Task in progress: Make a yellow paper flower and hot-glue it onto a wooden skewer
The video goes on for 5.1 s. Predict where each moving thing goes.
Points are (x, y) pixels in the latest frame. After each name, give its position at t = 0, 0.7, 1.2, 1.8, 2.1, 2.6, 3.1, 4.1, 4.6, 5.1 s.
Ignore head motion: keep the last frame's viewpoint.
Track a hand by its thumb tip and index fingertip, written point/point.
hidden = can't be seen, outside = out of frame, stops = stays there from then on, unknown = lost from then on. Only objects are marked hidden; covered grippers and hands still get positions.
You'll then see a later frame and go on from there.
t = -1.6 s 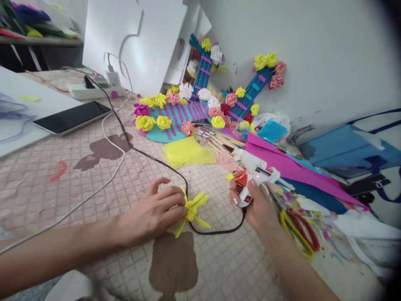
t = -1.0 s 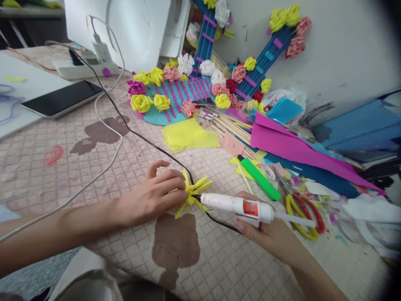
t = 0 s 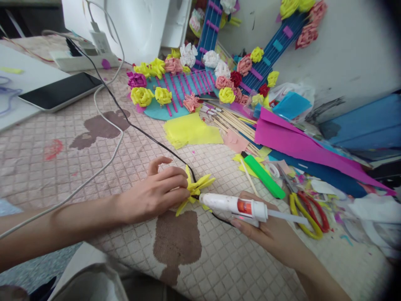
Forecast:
white hot glue gun: (237, 207) (245, 201) (251, 196) (259, 178) (256, 156) (234, 122) (231, 130) (225, 122) (224, 125) (231, 130)
yellow paper flower with thin petals: (193, 189) (195, 188) (197, 187) (195, 180) (204, 166) (203, 179) (199, 165) (197, 156) (198, 160) (224, 167)
left hand: (185, 194)/(190, 199) (190, 193)/(191, 195) (193, 192)/(191, 188) (189, 183)/(197, 167) (200, 171)/(208, 152) (198, 184)/(211, 162) (195, 171)/(203, 150) (192, 160)/(199, 142) (194, 165)/(201, 144) (222, 173)/(229, 152)
right hand: (232, 219)/(242, 223) (239, 215)/(234, 205) (242, 211)/(236, 205) (249, 190)/(242, 193) (247, 167)/(243, 173) (227, 126)/(221, 126) (225, 139)/(224, 137) (217, 129)/(220, 124) (228, 133)/(236, 124) (230, 177)/(241, 152)

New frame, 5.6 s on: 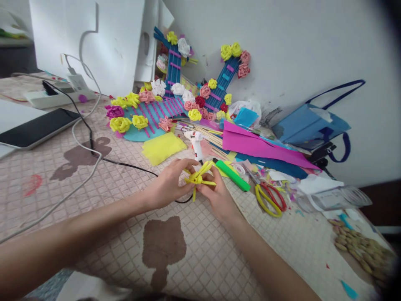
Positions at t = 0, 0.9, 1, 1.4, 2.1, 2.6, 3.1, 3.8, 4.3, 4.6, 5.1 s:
yellow paper flower with thin petals: (197, 178) (196, 179) (196, 179) (194, 179) (193, 181) (192, 179) (186, 174) (188, 180) (191, 176) (191, 177) (188, 175)
wooden skewer: hidden (234, 202) (234, 202) (234, 202) hidden hidden (231, 193) (221, 183) (207, 183) (206, 182) (199, 189)
left hand: (194, 183)/(199, 164) (196, 184)/(192, 162) (195, 184)/(192, 162) (193, 184)/(191, 164) (192, 181)/(189, 163) (191, 180)/(190, 164) (183, 175)/(183, 157) (185, 178)/(191, 163) (185, 175)/(184, 158) (184, 187)/(189, 173) (174, 175)/(183, 168)
right hand: (197, 185)/(204, 166) (196, 185)/(202, 167) (196, 186)/(201, 168) (197, 187)/(201, 170) (203, 179)/(201, 170) (205, 178)/(204, 176) (224, 176)/(223, 177) (222, 184)/(217, 183) (208, 188)/(207, 186) (209, 187)/(208, 188) (205, 190)/(203, 192)

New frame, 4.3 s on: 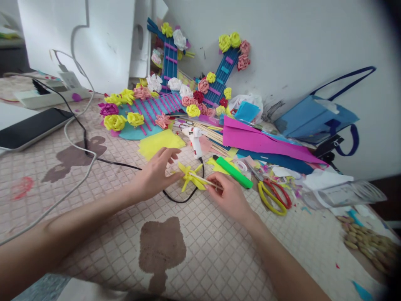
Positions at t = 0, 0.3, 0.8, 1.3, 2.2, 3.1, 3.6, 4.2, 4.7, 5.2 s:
wooden skewer: (207, 181) (206, 181) (197, 187) (197, 190) hidden hidden hidden hidden hidden hidden
left hand: (183, 173)/(182, 156) (183, 186)/(188, 171) (172, 174)/(181, 166) (182, 191)/(191, 187) (190, 192)/(191, 193) (189, 190)/(184, 195) (188, 190)/(185, 192) (184, 189)/(183, 191) stops
right hand: (208, 186)/(207, 184) (209, 185)/(208, 187) (204, 189)/(203, 191) (200, 191)/(200, 193) (198, 193)/(195, 194) (197, 194)/(193, 193) (192, 191)/(190, 188) stops

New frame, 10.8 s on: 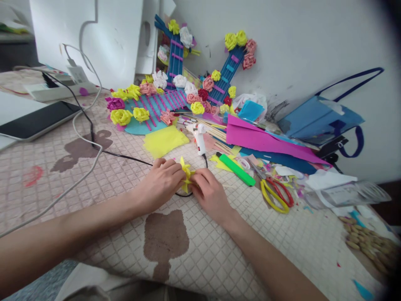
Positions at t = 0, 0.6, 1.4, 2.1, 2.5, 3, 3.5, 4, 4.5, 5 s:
yellow paper flower with thin petals: (185, 173) (186, 176) (185, 178) (185, 182) (185, 180) (184, 176) (183, 179) (184, 180) (185, 180) (182, 176)
wooden skewer: hidden (196, 184) (192, 180) (193, 183) (192, 183) (185, 196) (192, 182) (193, 182) (193, 182) (212, 186)
right hand: (192, 185)/(188, 183) (191, 186)/(191, 188) (193, 185)/(190, 184) (190, 185)/(189, 186) (190, 184)/(189, 186) (186, 190)/(187, 194) (191, 183)/(189, 181) (189, 183)/(189, 187) (191, 184)/(191, 184) (223, 191)/(220, 193)

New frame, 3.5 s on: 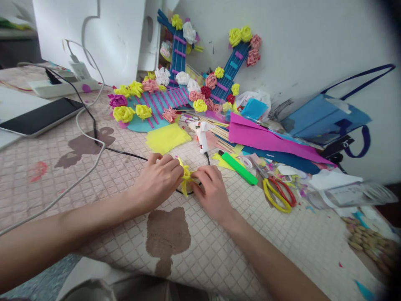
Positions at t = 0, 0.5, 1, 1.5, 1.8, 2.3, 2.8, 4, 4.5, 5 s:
white hot glue gun: (202, 135) (202, 135) (202, 135) (202, 135) (202, 135) (202, 135) (211, 124) (219, 186) stops
yellow paper flower with thin petals: (185, 176) (186, 177) (187, 177) (184, 174) (184, 173) (183, 171) (181, 169) stops
wooden skewer: (194, 180) (195, 180) (195, 180) (214, 184) (241, 186) (213, 168) stops
right hand: (193, 181)/(191, 178) (191, 180)/(191, 184) (193, 182)/(193, 182) (225, 189)/(222, 191) (240, 187)/(238, 187) (209, 154)/(212, 148) (205, 136)/(206, 139) (217, 197)/(215, 196) (216, 194)/(218, 199) (219, 195)/(221, 201)

